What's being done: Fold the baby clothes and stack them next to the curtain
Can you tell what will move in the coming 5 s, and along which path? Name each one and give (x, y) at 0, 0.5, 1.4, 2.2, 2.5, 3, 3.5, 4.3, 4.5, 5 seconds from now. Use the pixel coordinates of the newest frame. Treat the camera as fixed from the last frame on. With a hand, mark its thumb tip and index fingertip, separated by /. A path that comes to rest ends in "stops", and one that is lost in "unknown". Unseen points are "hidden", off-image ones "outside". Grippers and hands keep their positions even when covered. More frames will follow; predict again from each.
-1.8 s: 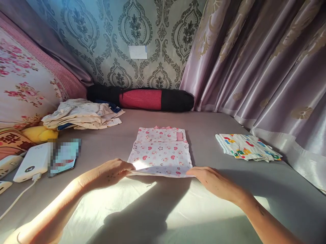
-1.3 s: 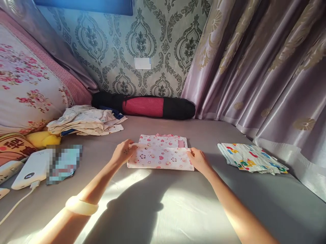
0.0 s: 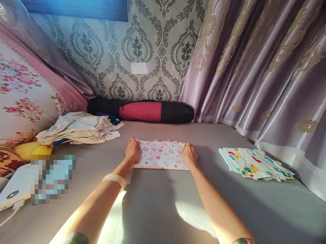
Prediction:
left hand: (138, 142)/(136, 141) (157, 151)/(158, 143) (154, 150)/(149, 143) (145, 147)/(141, 141) (145, 148)/(141, 143) (158, 153)/(155, 145) (159, 152)/(156, 145) (142, 157)/(141, 150) (136, 156)/(136, 150) (132, 156)/(134, 151)
right hand: (187, 146)/(186, 147) (163, 151)/(161, 143) (168, 151)/(170, 144) (175, 149)/(179, 143) (175, 150)/(179, 144) (167, 150)/(170, 143) (166, 151)/(167, 144) (158, 151)/(159, 143) (154, 151)/(156, 144) (149, 150)/(152, 143)

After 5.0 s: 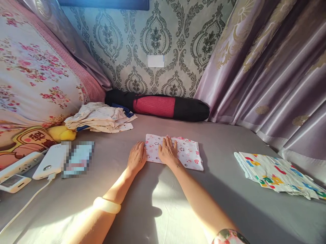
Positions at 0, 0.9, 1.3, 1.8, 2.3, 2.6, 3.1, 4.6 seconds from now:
left hand: (144, 148)/(146, 144) (138, 151)/(142, 144) (136, 151)/(140, 143) (134, 149)/(138, 143) (137, 148)/(140, 142) (142, 148)/(144, 142) (155, 156)/(157, 147) (155, 158)/(158, 148)
right hand: (160, 145)/(163, 138) (149, 143)/(152, 136) (149, 142)/(151, 136) (145, 141)/(147, 135) (143, 147)/(145, 141) (148, 145)/(148, 138) (159, 147)/(161, 140) (180, 148)/(182, 142)

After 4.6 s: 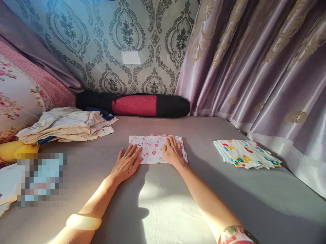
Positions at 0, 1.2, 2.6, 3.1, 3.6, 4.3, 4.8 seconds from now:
white baby shirt with pink print and pink collar: (156, 149) (156, 149) (157, 150) (156, 147) (156, 128) (158, 145) (157, 152)
left hand: (140, 159)/(142, 149) (141, 145)/(143, 141) (141, 141)/(141, 139) (137, 137)/(139, 134) (135, 118)/(136, 118) (129, 148)/(134, 147) (128, 164)/(134, 162)
right hand: (165, 145)/(167, 138) (175, 142)/(175, 142) (177, 140)/(175, 137) (180, 135)/(178, 132) (184, 122)/(181, 120) (186, 146)/(181, 146) (189, 164)/(181, 164)

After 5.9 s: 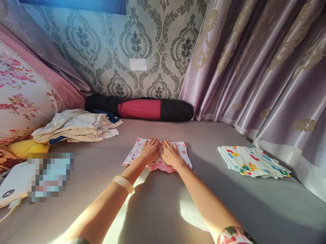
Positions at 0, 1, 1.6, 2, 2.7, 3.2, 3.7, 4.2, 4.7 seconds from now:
left hand: (158, 148)/(159, 143) (151, 148)/(148, 142) (149, 147)/(145, 141) (150, 147)/(146, 142) (143, 148)/(141, 142) (160, 160)/(157, 152) (153, 158)/(151, 151) (142, 156)/(142, 149) (130, 154)/(134, 149)
right hand: (163, 150)/(162, 143) (166, 150)/(165, 144) (174, 148)/(176, 142) (174, 148)/(177, 144) (178, 148)/(182, 143) (164, 153)/(167, 146) (161, 151)/(163, 144) (152, 150)/(156, 144) (145, 147)/(150, 141)

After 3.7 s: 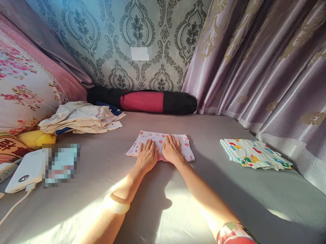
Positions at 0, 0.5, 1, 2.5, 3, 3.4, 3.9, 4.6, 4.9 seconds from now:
left hand: (156, 149)/(154, 142) (146, 147)/(145, 141) (134, 145)/(138, 140) (127, 144)/(129, 137) (134, 144)/(138, 136) (149, 147)/(151, 141) (155, 149)/(155, 142) (161, 156)/(160, 146) (162, 156)/(161, 145)
right hand: (164, 143)/(166, 136) (155, 142)/(159, 136) (149, 139)/(153, 133) (135, 137)/(139, 132) (144, 135)/(145, 130) (155, 141)/(156, 134) (161, 141)/(163, 135) (168, 143)/(168, 137) (176, 142)/(178, 136)

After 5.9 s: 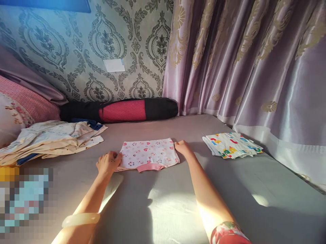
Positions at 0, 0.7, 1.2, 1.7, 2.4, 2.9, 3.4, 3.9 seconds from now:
white baby shirt with pink print and pink collar: (148, 154) (148, 154) (148, 155) (182, 146) (238, 137) (238, 139) (230, 143) (227, 144)
right hand: (175, 143)/(176, 148) (170, 142)/(171, 148) (170, 148)/(175, 149) (199, 139)/(204, 142) (250, 130)/(255, 128) (250, 131)/(257, 130) (245, 134)/(250, 134) (246, 139)/(248, 138)

